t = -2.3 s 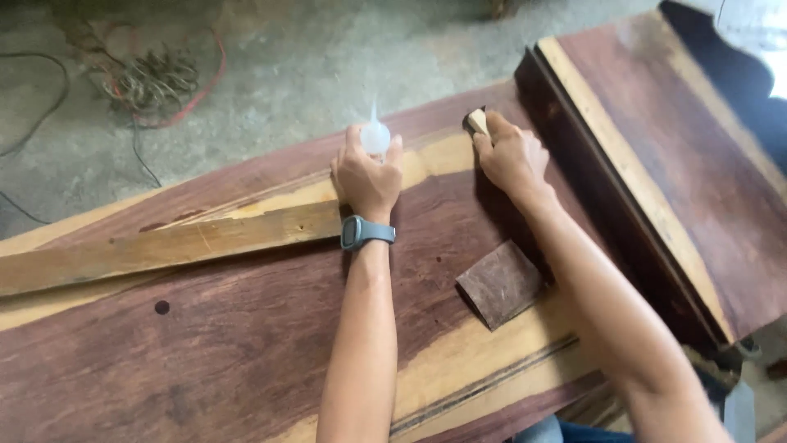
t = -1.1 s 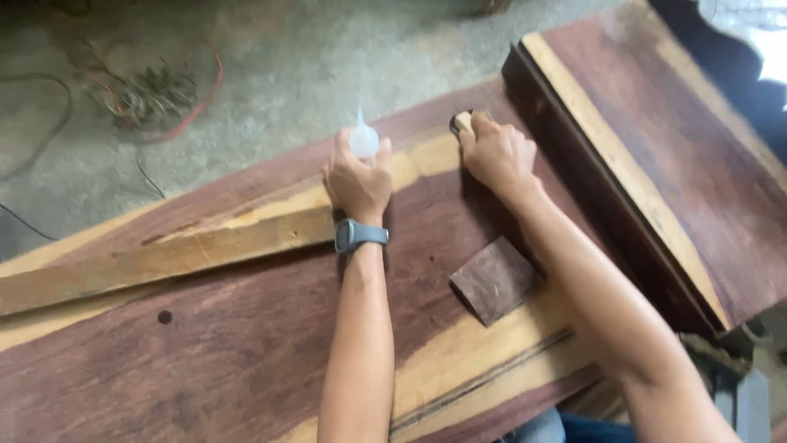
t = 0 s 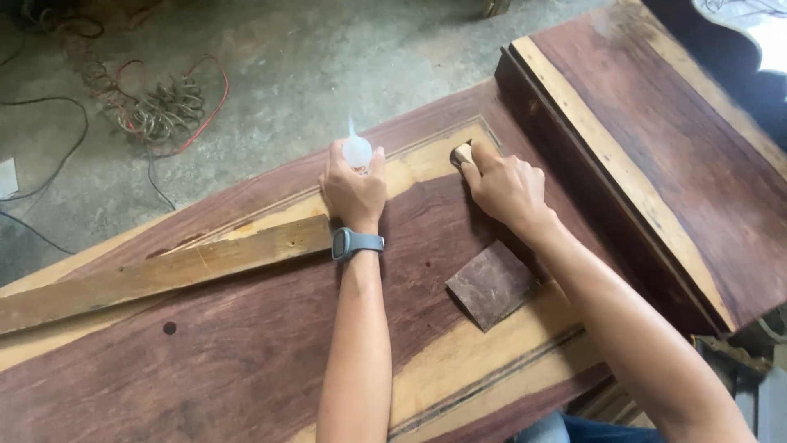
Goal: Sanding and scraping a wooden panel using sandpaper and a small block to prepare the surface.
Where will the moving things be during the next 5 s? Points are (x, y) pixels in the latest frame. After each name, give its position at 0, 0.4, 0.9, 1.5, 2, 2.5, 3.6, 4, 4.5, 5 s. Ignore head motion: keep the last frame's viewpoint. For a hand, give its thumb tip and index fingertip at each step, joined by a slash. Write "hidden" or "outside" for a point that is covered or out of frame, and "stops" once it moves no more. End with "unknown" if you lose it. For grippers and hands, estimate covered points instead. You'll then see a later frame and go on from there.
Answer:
small wooden sanding block: (465, 156) (464, 149) (466, 159) (459, 143) (455, 129) (551, 232) (686, 248) (696, 244) (722, 244) (676, 243)
left hand: (379, 150)/(355, 145) (377, 149)/(352, 145) (377, 150)/(351, 145) (380, 149)/(353, 145) (377, 152)/(345, 137) (417, 163)/(384, 131) (468, 151)/(459, 124) (459, 154)/(432, 127) (506, 220)/(538, 177) (546, 240)/(553, 229)
right hand: (462, 166)/(476, 166) (461, 164)/(471, 150) (465, 178)/(473, 152) (458, 157)/(469, 141) (454, 141)/(464, 135) (544, 244)/(540, 226) (691, 262)/(666, 236) (705, 257)/(674, 232) (730, 253)/(686, 232) (682, 256)/(665, 231)

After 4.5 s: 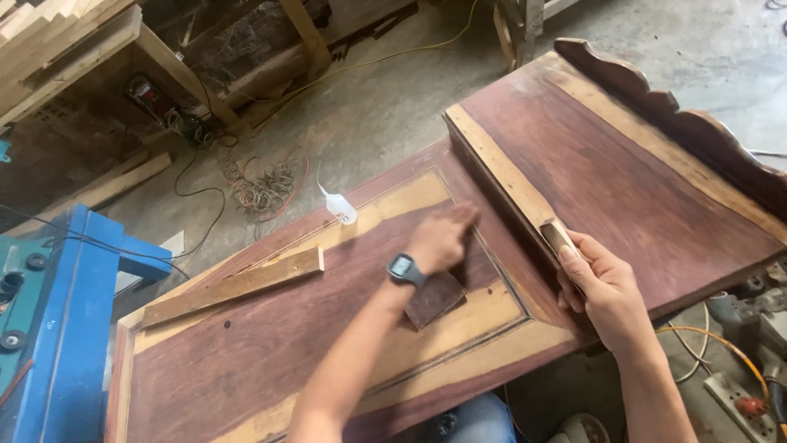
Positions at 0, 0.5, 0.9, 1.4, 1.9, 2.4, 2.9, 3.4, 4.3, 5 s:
small wooden sanding block: (561, 244) (543, 247) (476, 258) (420, 181) (429, 162) (378, 240) (377, 250) stops
folded brown sandpaper sheet: (435, 299) (435, 299) (435, 299) (435, 299) (435, 299) (435, 299) (435, 290) (434, 259) (418, 230) (458, 210)
left hand: (451, 243)/(481, 207) (476, 256)/(490, 248) (481, 250)/(489, 248) (421, 179)/(416, 185) (428, 166)/(428, 162) (383, 246)/(376, 233) (408, 254)/(408, 261) (400, 273)/(423, 240) (412, 240)/(420, 248) (414, 244)/(421, 251)
right hand: (561, 250)/(544, 237) (549, 258)/(541, 239) (479, 308)/(488, 250) (619, 252)/(637, 215) (621, 246)/(625, 219) (464, 307)/(484, 278) (450, 277)/(466, 266) (495, 242)/(476, 239) (429, 235)/(436, 217) (468, 224)/(462, 194)

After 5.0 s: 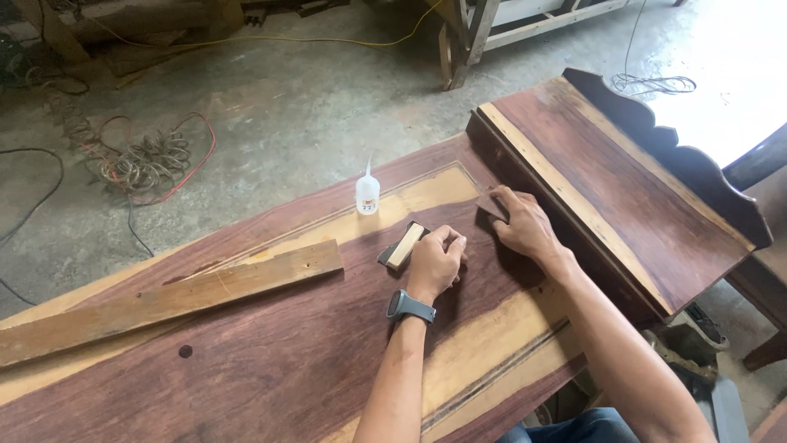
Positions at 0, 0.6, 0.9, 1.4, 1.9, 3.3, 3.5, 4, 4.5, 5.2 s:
folded brown sandpaper sheet: (494, 208) (474, 179) (487, 211) (484, 250) (499, 239) (467, 158) (478, 171) (478, 170) (479, 177) (463, 154)
left hand: (461, 240)/(465, 248) (462, 240)/(466, 244) (458, 233)/(448, 208) (469, 238)/(458, 233) (484, 238)/(472, 245) (480, 243)/(482, 241) stops
right hand: (495, 224)/(490, 193) (472, 203)/(459, 173) (472, 231)/(476, 188) (527, 229)/(480, 210) (499, 260)/(491, 249) (464, 169)/(483, 173) (477, 188)/(496, 187) (493, 185)/(496, 187) (479, 188)/(493, 194) (472, 169)/(477, 168)

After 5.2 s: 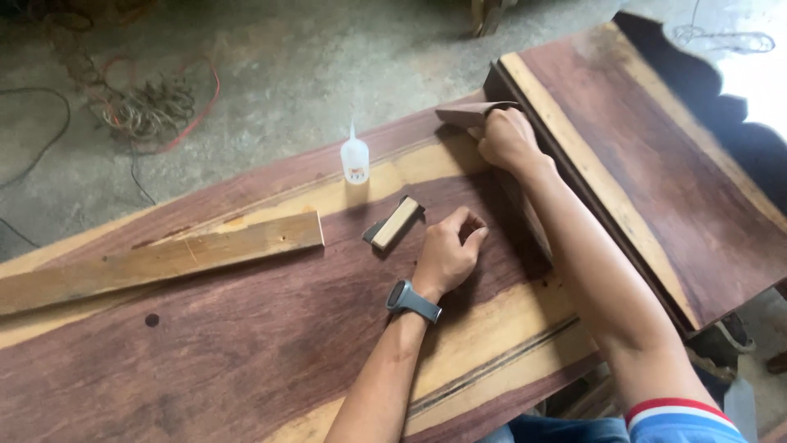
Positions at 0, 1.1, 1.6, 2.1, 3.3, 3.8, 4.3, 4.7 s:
folded brown sandpaper sheet: (473, 117) (474, 115) (479, 112) (476, 111) (473, 116) (476, 124) (476, 104) (484, 169)
right hand: (483, 136)/(490, 134) (480, 131)/(490, 133) (481, 137)/(489, 133) (477, 138)/(483, 143) (476, 144)/(479, 152) (484, 149)/(487, 156) (482, 130)/(488, 135) (497, 196)/(501, 204)

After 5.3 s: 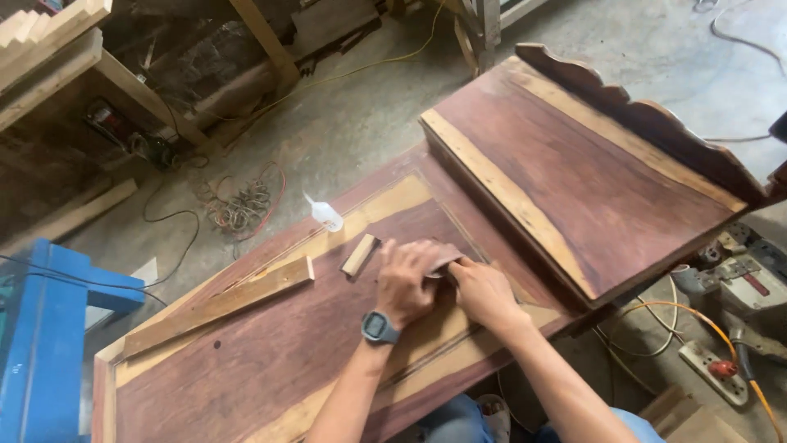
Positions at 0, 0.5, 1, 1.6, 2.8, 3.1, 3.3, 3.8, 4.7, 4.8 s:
folded brown sandpaper sheet: (439, 258) (435, 280) (417, 280) (387, 293) (455, 258) (456, 259) (454, 255) (451, 247) (458, 255) (456, 263)
left hand: (435, 280)/(442, 250) (440, 304)/(451, 259) (409, 300)/(411, 279) (432, 291)/(422, 282) (454, 260)/(482, 254) (479, 251)/(475, 262) (462, 258)/(481, 258) (464, 254)/(478, 245) (469, 277)/(484, 246) (474, 275)/(487, 264)
right hand: (461, 287)/(453, 275) (447, 289)/(443, 282) (438, 307)/(433, 288) (431, 336)/(427, 328) (646, 198)/(633, 202) (641, 201)/(627, 204) (635, 208)/(623, 208) (621, 209)/(613, 207) stops

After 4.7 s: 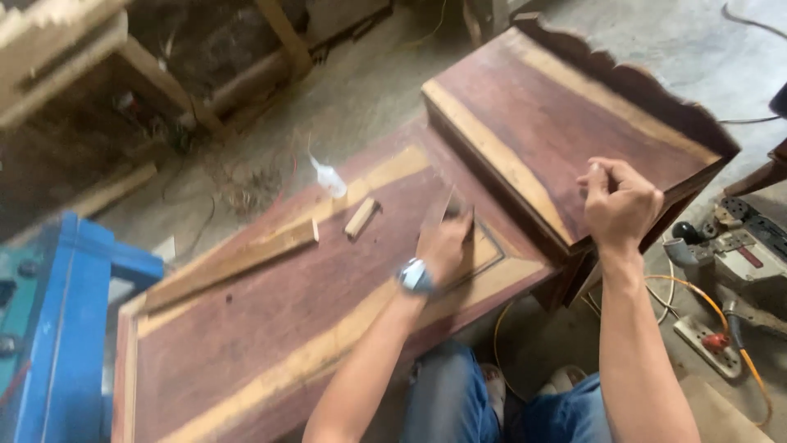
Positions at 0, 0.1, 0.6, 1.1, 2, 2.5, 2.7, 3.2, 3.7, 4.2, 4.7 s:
small wooden sanding block: (362, 218) (362, 218) (362, 218) (362, 218) (362, 218) (362, 218) (362, 218) (349, 208) (419, 208) (442, 166) (513, 228)
folded brown sandpaper sheet: (448, 215) (446, 223) (446, 220) (437, 197) (447, 214) (443, 200) (458, 214) (317, 251) (304, 248) (320, 245) (327, 246)
left hand: (458, 236)/(473, 207) (462, 234)/(474, 224) (470, 242)/(481, 220) (441, 204)/(461, 183) (476, 238)/(488, 220) (447, 212)/(477, 191) (474, 226)/(484, 215) (333, 262)/(342, 246) (315, 255)/(323, 238) (330, 255)/(339, 242) (337, 257)/(345, 243)
right hand: (601, 166)/(588, 164) (598, 165)/(588, 164) (599, 165)/(590, 164) (585, 175)/(578, 166) (489, 178)/(502, 130) (490, 179)/(502, 131) (490, 178)/(501, 129) (364, 231)/(359, 204) (425, 232)/(415, 221) (447, 174)/(443, 177) (533, 255)/(514, 235)

